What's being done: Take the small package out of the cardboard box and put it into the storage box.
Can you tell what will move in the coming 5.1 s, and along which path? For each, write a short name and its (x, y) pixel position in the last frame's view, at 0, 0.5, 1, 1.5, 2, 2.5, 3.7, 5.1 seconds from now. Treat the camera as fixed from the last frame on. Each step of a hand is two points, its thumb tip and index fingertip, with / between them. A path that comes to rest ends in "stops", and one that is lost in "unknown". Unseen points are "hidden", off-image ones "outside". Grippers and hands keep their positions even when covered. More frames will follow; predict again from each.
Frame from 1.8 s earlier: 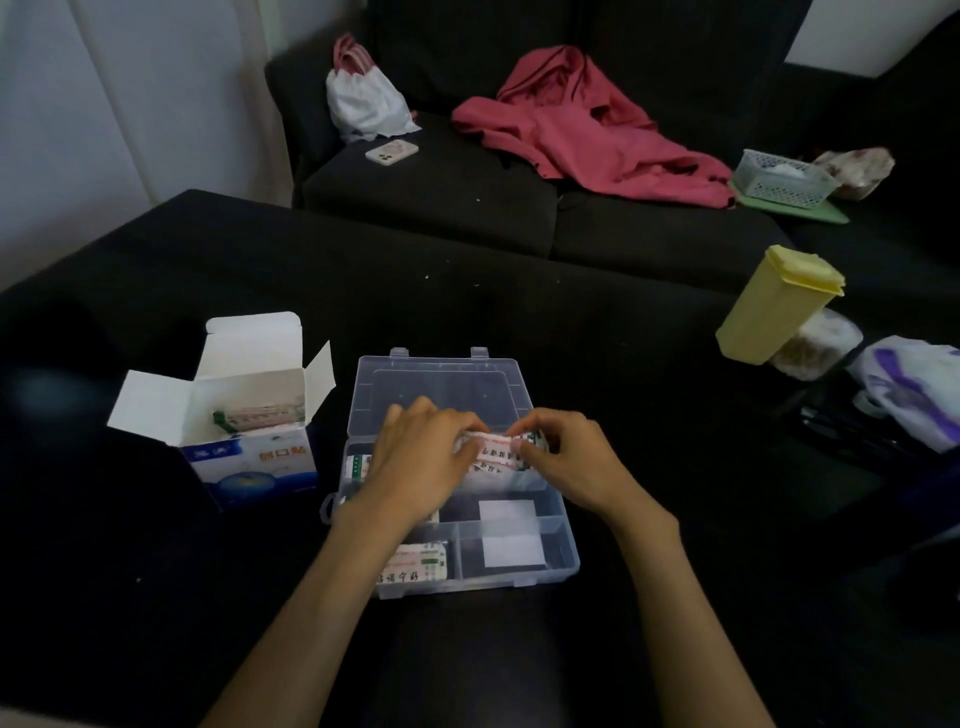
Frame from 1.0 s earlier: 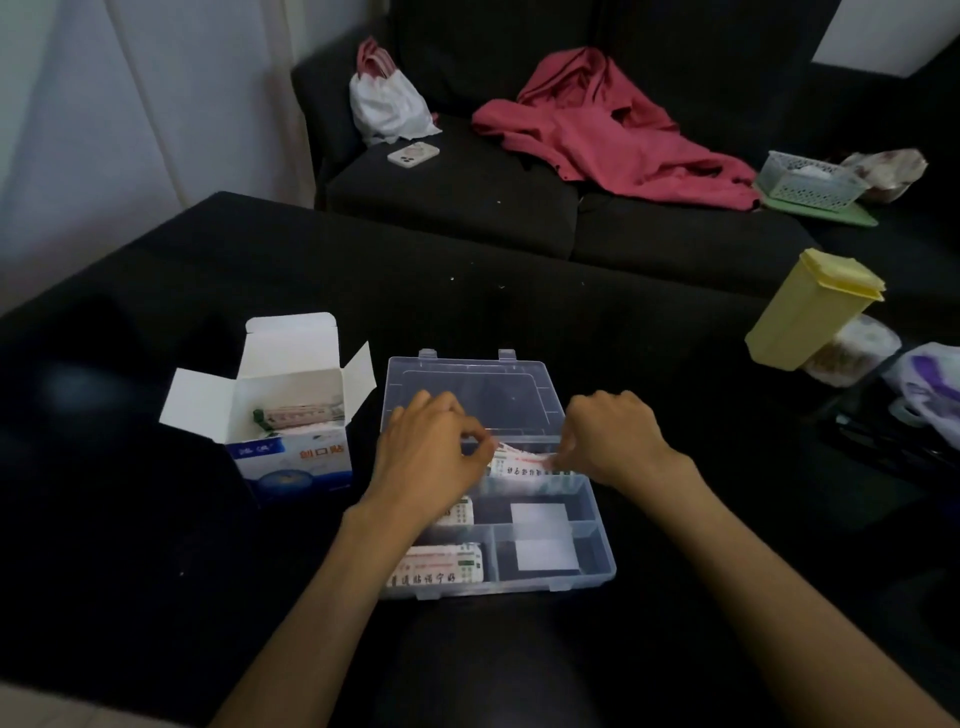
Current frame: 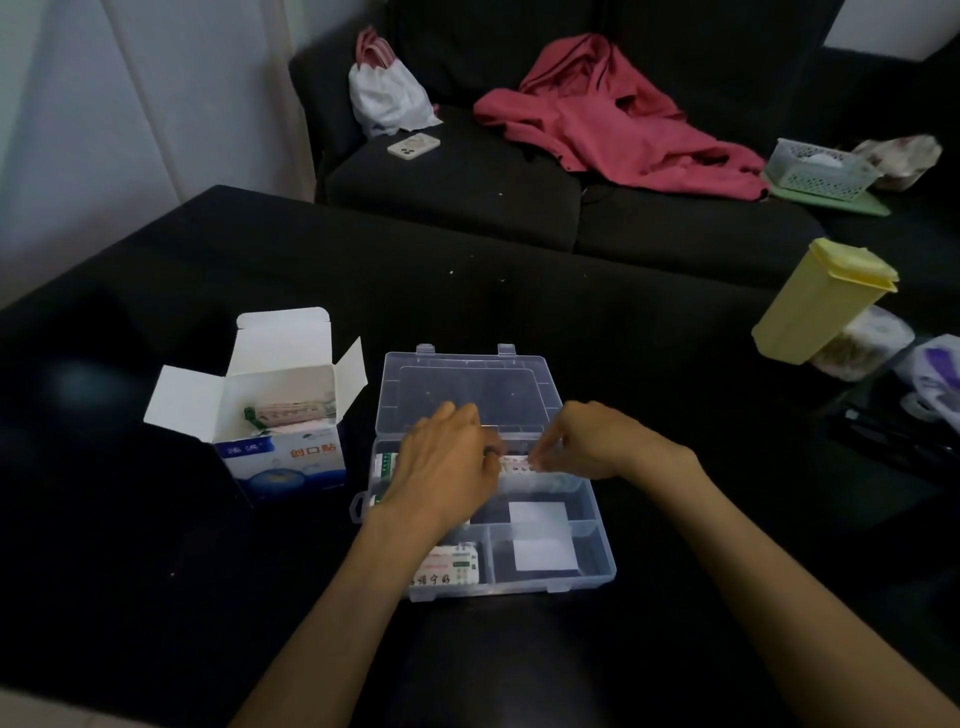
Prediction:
bunch of wrapped bandages: (290, 413) (290, 413) (290, 413) (290, 413) (290, 413) (290, 413) (290, 413) (300, 434)
left hand: (500, 440)/(515, 430) (497, 438)/(496, 435) (495, 435)/(496, 435) (491, 434)/(495, 441) (497, 439)/(498, 438) (495, 437)/(501, 438) (186, 401)/(147, 342) (235, 407)/(227, 406)
right hand: (531, 459)/(533, 457) (549, 457)/(557, 435) (562, 444)/(569, 444) (568, 445)/(579, 432) (540, 453)/(538, 447) (539, 461)/(558, 441) (335, 341)/(349, 300) (305, 416)/(302, 395)

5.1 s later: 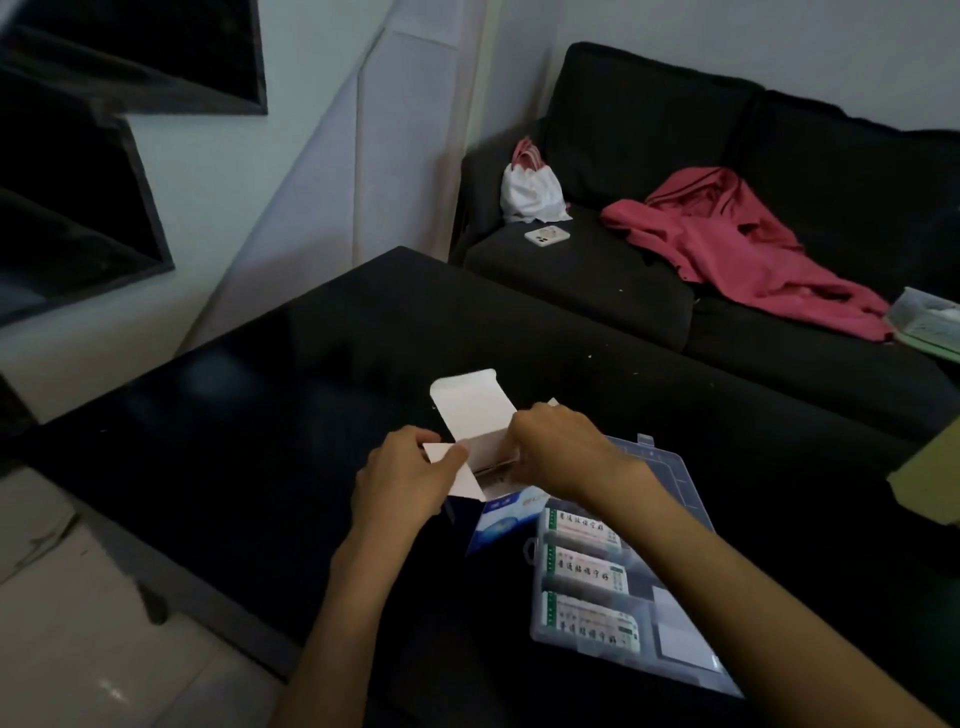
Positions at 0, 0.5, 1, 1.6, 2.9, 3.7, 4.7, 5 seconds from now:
blue and white cardboard box: (487, 468) (482, 468) (470, 440) (484, 441) stops
bunch of wrapped bandages: (497, 474) (485, 465) (529, 419) (609, 494) (632, 501) (599, 473) stops
left hand: (463, 441)/(447, 437) (457, 441)/(428, 433) (427, 404)/(390, 374) (608, 493)/(608, 495) (632, 496)/(639, 492) (606, 473)/(598, 451) stops
right hand: (509, 461)/(502, 442) (484, 443)/(487, 439) (539, 435)/(533, 431) (616, 483)/(604, 506) (653, 487)/(639, 486) (689, 519)/(705, 493) (706, 554)/(690, 535) (680, 534)/(661, 527)

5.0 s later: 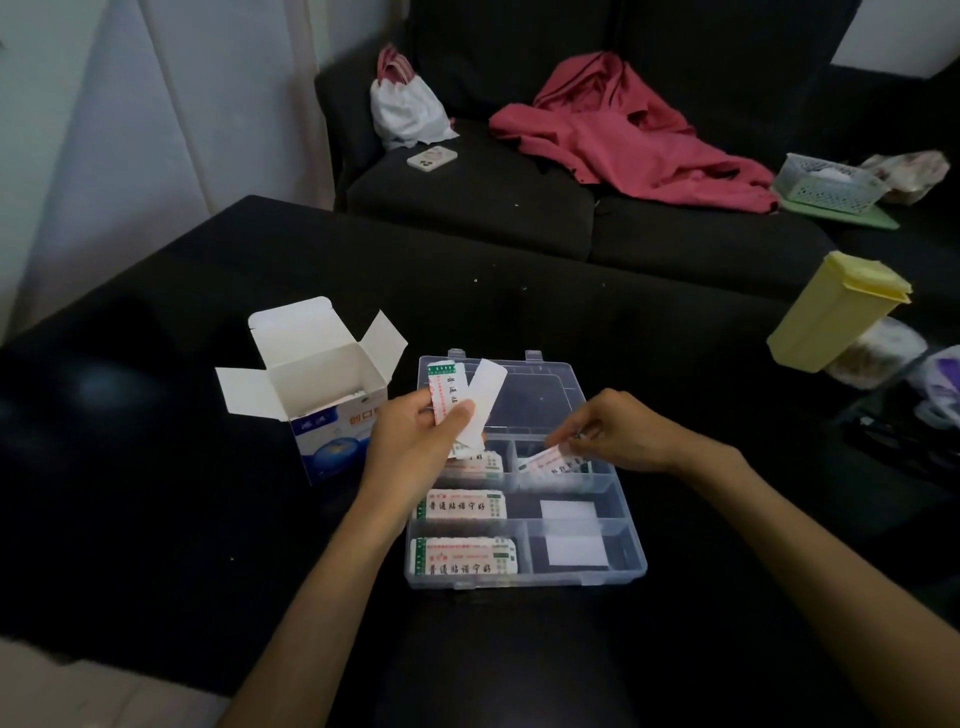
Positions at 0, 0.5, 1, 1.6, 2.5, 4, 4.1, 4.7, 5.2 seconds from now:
bunch of wrapped bandages: (461, 404) (461, 407) (500, 424) (505, 424) (529, 411) (557, 467) stops
left hand: (467, 400)/(460, 378) (470, 404)/(468, 382) (497, 428)/(507, 411) (517, 425)/(522, 411) (523, 417)/(524, 375) (537, 447)/(535, 452) (539, 446)/(543, 446) (540, 452)/(540, 447) (537, 454)/(534, 446)
right hand: (561, 443)/(544, 440) (555, 451)/(554, 444) (515, 406)/(514, 400) (511, 416)/(508, 397) (526, 398)/(511, 399) (559, 448)/(562, 443) (558, 453)/(558, 449) (578, 461)/(592, 441) (576, 454)/(602, 439)

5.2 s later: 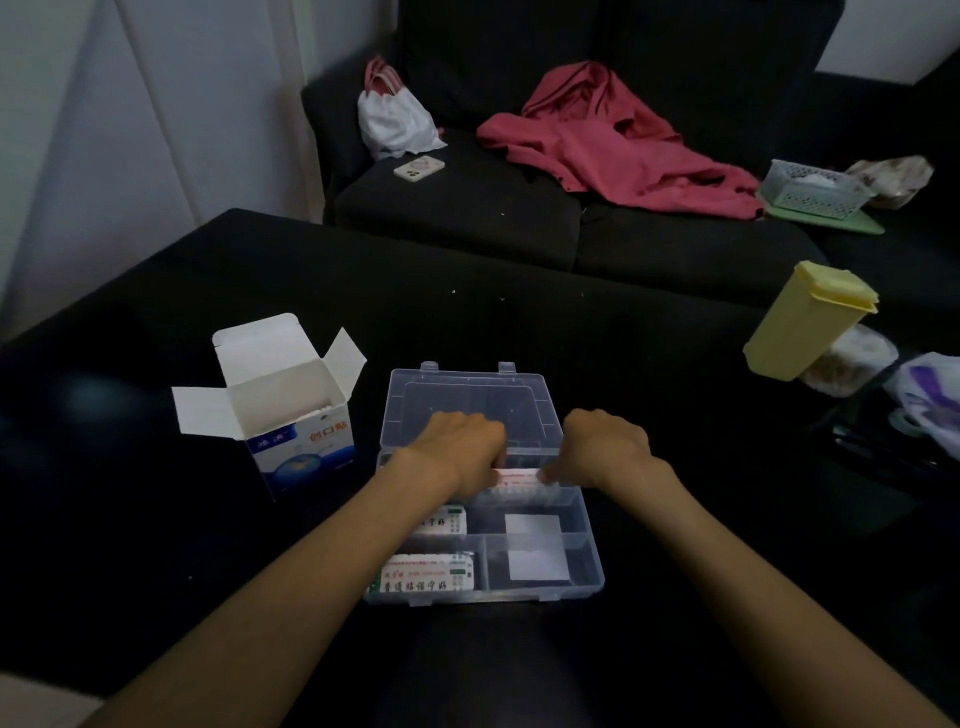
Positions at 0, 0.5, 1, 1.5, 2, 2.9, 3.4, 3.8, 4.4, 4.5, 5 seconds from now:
blue and white cardboard box: (285, 413) (285, 413) (278, 422) (265, 423) (258, 429) (254, 453) stops
thick bunch of wrapped bandages: hidden hidden (272, 453) (279, 459) (265, 459) (439, 441) (451, 449) (461, 472) (457, 475) (457, 476) (433, 474)
left hand: (501, 467)/(500, 459) (259, 403)/(261, 363) (218, 439)/(232, 451) (224, 454)/(214, 441) (216, 443)/(208, 444) (310, 437)/(318, 436) (415, 445)/(441, 438) (455, 464)/(472, 455) (468, 445)/(481, 465) (470, 463)/(476, 472) (465, 457)/(464, 473)
right hand: (542, 466)/(568, 451) (382, 419)/(370, 375) (313, 536)/(288, 492) (282, 455)/(269, 433) (260, 448)/(239, 421) (440, 434)/(437, 397) (457, 429)/(473, 397) (468, 463)/(475, 432) (475, 481)/(465, 464) (472, 483)/(464, 467) (510, 452)/(506, 434)

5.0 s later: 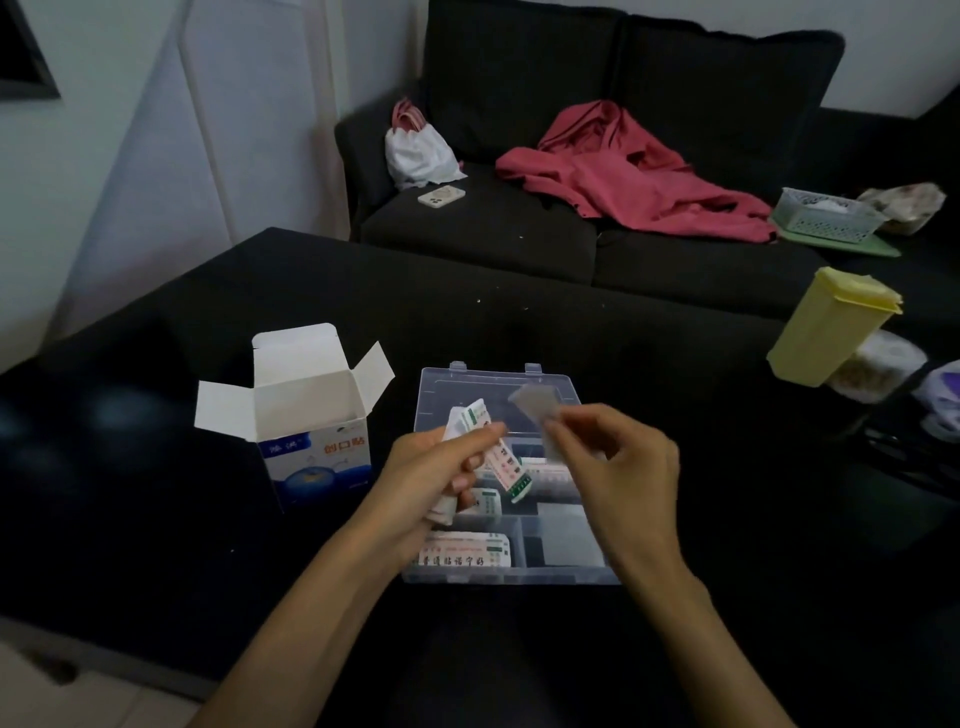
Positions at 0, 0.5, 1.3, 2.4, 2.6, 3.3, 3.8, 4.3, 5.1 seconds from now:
thick bunch of wrapped bandages: (473, 447) (479, 457) (494, 484) (445, 439) (444, 439) (491, 449) (459, 443) (490, 445) (532, 435)
left hand: (505, 428)/(503, 448) (499, 426)/(510, 436) (528, 475)/(532, 476) (478, 411)/(473, 433) (477, 409)/(473, 434) (522, 417)/(522, 444) (452, 415)/(483, 412) (483, 431)/(503, 426) (520, 438)/(524, 440)
right hand: (548, 424)/(545, 407) (520, 458)/(516, 439) (528, 468)/(521, 447) (555, 495)/(551, 489) (554, 484)/(558, 472) (527, 457)/(528, 451) (579, 500)/(579, 493) (509, 504)/(493, 422) (557, 421)/(553, 424)

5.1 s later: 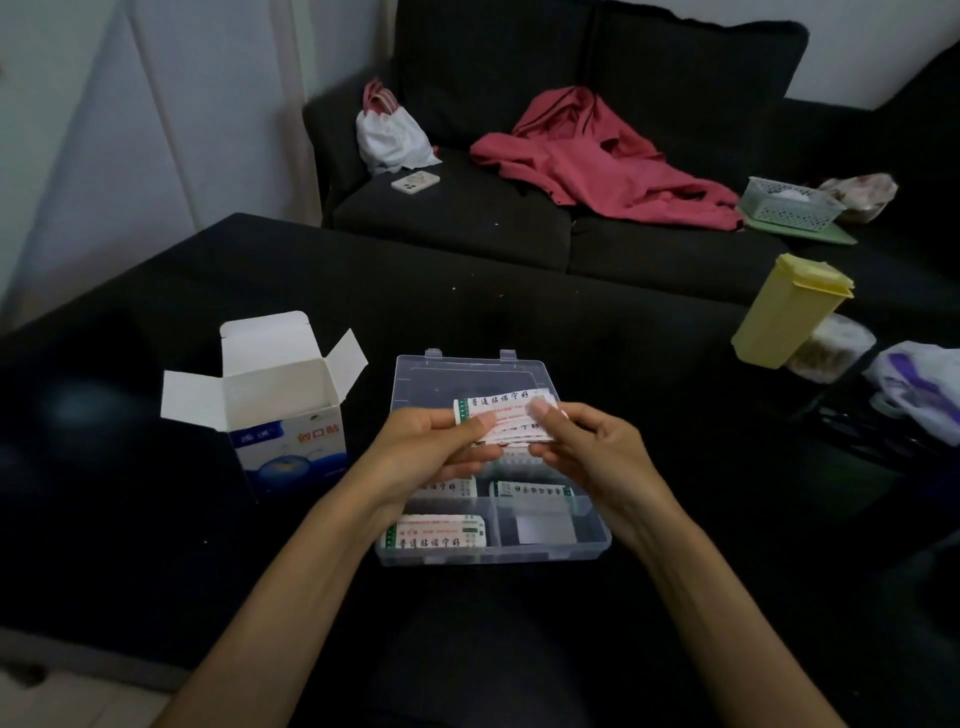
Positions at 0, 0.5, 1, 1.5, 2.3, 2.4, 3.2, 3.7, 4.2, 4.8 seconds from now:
thick bunch of wrapped bandages: (506, 419) (522, 420) (548, 463) (524, 479) (539, 486) (532, 485) (550, 492) (547, 491) (520, 494) (520, 494)
left hand: (494, 422)/(498, 424) (506, 417)/(509, 418) (534, 433)/(514, 426) (488, 461)/(502, 464) (504, 458)/(522, 458) (501, 461)/(521, 459) (494, 473)/(493, 497) (500, 475)/(520, 485) (256, 362)/(269, 339) (215, 398)/(198, 346)
right hand: (530, 404)/(526, 407) (545, 412)/(541, 395) (558, 456)/(551, 437) (543, 462)/(541, 450) (546, 446)/(547, 433) (543, 459)/(543, 446) (601, 471)/(602, 455) (579, 484)/(582, 461) (435, 375)/(416, 358) (410, 426)/(412, 426)

